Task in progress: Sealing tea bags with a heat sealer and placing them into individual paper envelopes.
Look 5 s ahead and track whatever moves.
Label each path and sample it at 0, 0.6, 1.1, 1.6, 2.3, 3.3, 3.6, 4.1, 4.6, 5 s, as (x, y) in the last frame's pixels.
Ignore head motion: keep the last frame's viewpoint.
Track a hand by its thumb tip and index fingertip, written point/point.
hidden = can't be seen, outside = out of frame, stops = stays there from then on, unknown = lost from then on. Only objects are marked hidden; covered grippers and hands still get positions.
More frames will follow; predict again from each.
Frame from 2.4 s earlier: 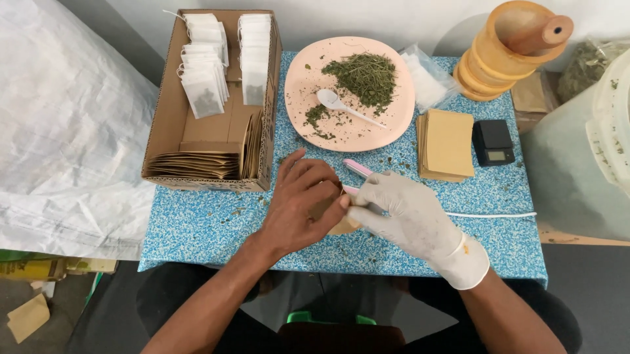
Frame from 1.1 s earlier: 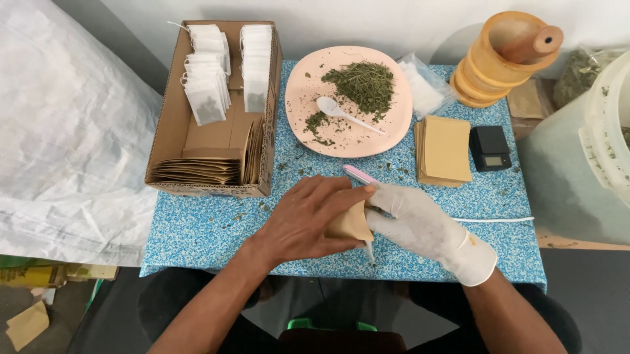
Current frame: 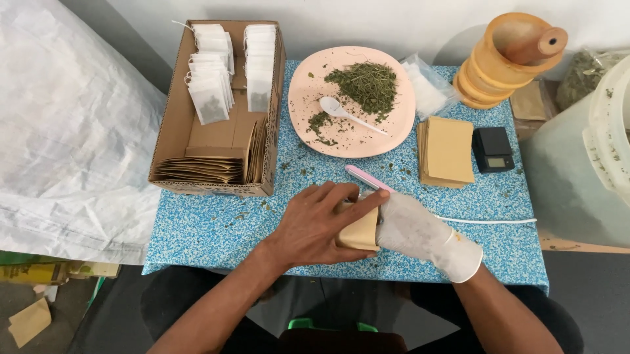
brown paper envelope: (358, 227) (357, 217) (344, 199) (348, 204) (348, 201) (345, 198) (343, 195) (337, 190) stops
white filled tea bag: hidden hidden (404, 172) (384, 182) (375, 178) (374, 172) (369, 171) (359, 173) (355, 177) (353, 179)
left hand: (376, 251)/(388, 195) (366, 232)/(375, 190) (364, 220)/(345, 169) (369, 228)/(350, 174) (372, 230)/(346, 169) (372, 228)/(343, 161) (369, 226)/(339, 160) (360, 212)/(330, 155) (361, 211)/(330, 159) (357, 206)/(330, 160)
right hand: (359, 222)/(364, 223) (376, 199)/(361, 190) (412, 174)/(412, 165) (395, 184)/(390, 182) (383, 180)/(381, 177) (383, 175)/(383, 168) (378, 178)/(377, 170) (372, 180)/(361, 155) (363, 182)/(357, 170) (366, 183)/(356, 175)

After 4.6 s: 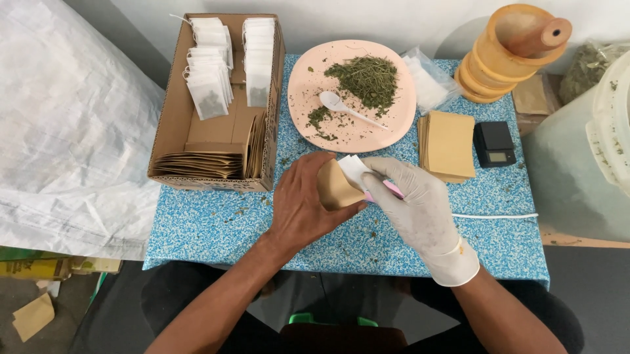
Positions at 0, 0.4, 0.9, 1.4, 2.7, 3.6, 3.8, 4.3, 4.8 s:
brown paper envelope: (337, 187) (336, 186) (335, 186) (335, 186) (342, 224) (344, 216) stops
white filled tea bag: (354, 172) (353, 174) (351, 178) (354, 182) (370, 204) (369, 209) hidden hidden hidden
left hand: (360, 206)/(330, 154) (357, 201)/(329, 155) (356, 198)/(332, 157) (352, 198)/(335, 160) (337, 246)/(373, 222) (339, 251)/(370, 199) (345, 247)/(373, 203) (349, 245)/(372, 201) (346, 248)/(374, 208)
right hand: (363, 177)/(356, 165) (366, 179)/(356, 170) (366, 183)/(349, 178) (346, 195)/(346, 174) (369, 211)/(356, 210) (364, 221)/(352, 220) (357, 223)/(343, 220) (352, 233)/(344, 221) (358, 225)/(345, 217)

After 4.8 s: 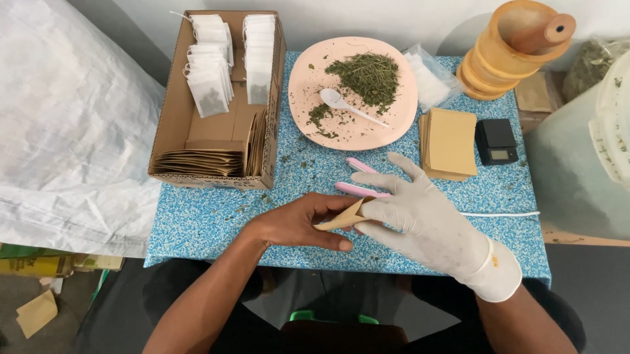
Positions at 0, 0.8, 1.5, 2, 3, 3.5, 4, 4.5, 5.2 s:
brown paper envelope: (345, 216) (348, 225) (350, 223) (347, 216) (351, 209) (347, 200) (346, 197) (348, 218) (351, 190)
left hand: (347, 247)/(375, 206) (350, 251)/(378, 220) (354, 247)/(379, 203) (350, 232)/(377, 193) (343, 225)/(361, 173) (350, 217)/(356, 159) (349, 213)/(345, 148) (353, 225)/(351, 155) (350, 209)/(352, 158)
right hand: (358, 223)/(345, 215) (356, 238)/(381, 238) (352, 242)/(354, 235) (350, 231)/(342, 219) (350, 222)/(363, 224) (367, 211)/(357, 196) (369, 202)/(359, 163) (374, 211)/(351, 194) (376, 194)/(369, 178)

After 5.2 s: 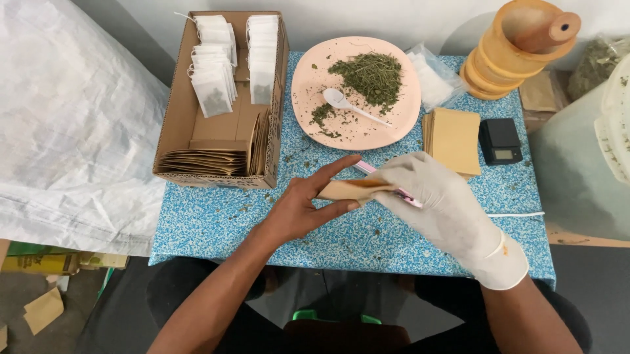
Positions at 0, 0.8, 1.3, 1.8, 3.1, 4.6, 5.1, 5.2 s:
brown paper envelope: (354, 190) (354, 171) (349, 176) (351, 184) (350, 197) (348, 211) stops
left hand: (353, 209)/(355, 158) (352, 187)/(353, 180) (348, 186)/(354, 179) (347, 189)/(352, 181) (333, 187)/(333, 193) (330, 182)/(332, 184) (332, 182)/(340, 178) (332, 184)/(340, 178)
right hand: (379, 194)/(372, 178) (350, 195)/(346, 179) (347, 188)/(343, 176) (345, 184)/(348, 193) (352, 192)/(369, 214) (346, 185)/(352, 196) (352, 183)/(350, 190) (353, 183)/(350, 189)

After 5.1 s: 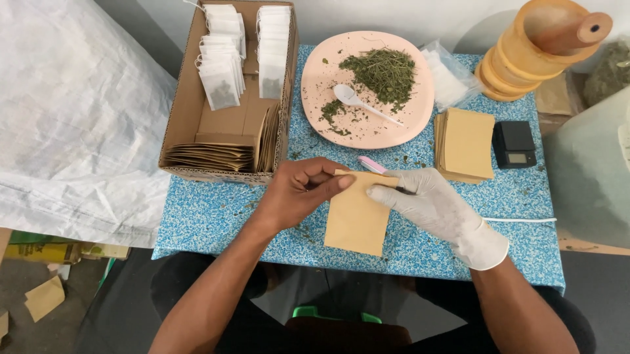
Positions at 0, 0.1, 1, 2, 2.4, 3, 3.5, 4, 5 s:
brown paper envelope: (359, 212) (361, 214) (364, 192) (352, 170) (354, 171) (366, 194) (365, 195) (365, 194) (368, 199)
pink handheld heat sealer: (375, 167) (375, 167) (375, 167) (393, 186) (449, 162) (394, 175) (395, 175) (393, 173) (384, 185)
left hand: (344, 182)/(351, 177) (343, 184)/(351, 177) (362, 193)/(369, 184) (349, 166)/(354, 168) (342, 174)/(341, 177) (357, 192)/(364, 188) (359, 193)/(362, 197) (357, 194)/(361, 196) (355, 198)/(363, 167)
right hand: (363, 184)/(362, 190) (365, 183)/(361, 189) (383, 168)/(376, 167) (389, 202)/(396, 173) (446, 187)/(442, 150) (399, 200)/(394, 154) (401, 193)/(394, 158) (401, 192)/(391, 158) (384, 203)/(382, 173)

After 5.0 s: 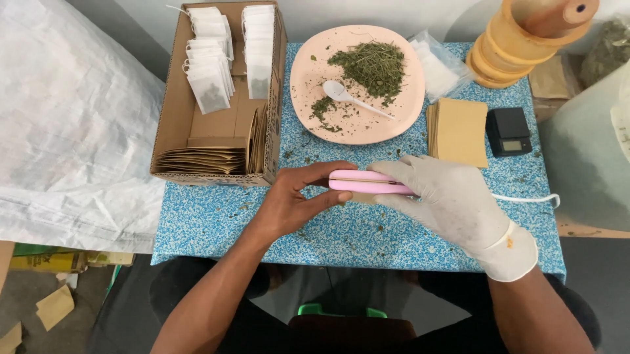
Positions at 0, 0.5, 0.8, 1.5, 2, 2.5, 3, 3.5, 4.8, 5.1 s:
brown paper envelope: (360, 197) hidden hidden hidden hidden (353, 197) (350, 203) (350, 204) hidden hidden
pink handheld heat sealer: (374, 182) (373, 185) (370, 188) (368, 188) (368, 187) (375, 181) (373, 183) (372, 185) (362, 201) (364, 199)
left hand: (346, 197)/(353, 165) (350, 201)/(356, 165) (351, 201)/(365, 180) (351, 203)/(370, 190) (351, 202)/(367, 190) (343, 202)/(346, 152) (344, 200)/(355, 186) (344, 200)/(358, 189) (357, 213)/(374, 199) (358, 213)/(368, 200)
right hand: (377, 200)/(373, 169) (376, 197)/(385, 182) (367, 199)/(385, 185) (368, 198)/(377, 183) (367, 196)/(379, 180) (384, 200)/(377, 168) (380, 204)/(370, 172) (380, 204)/(368, 174) (362, 215)/(380, 202) (366, 214)/(381, 200)

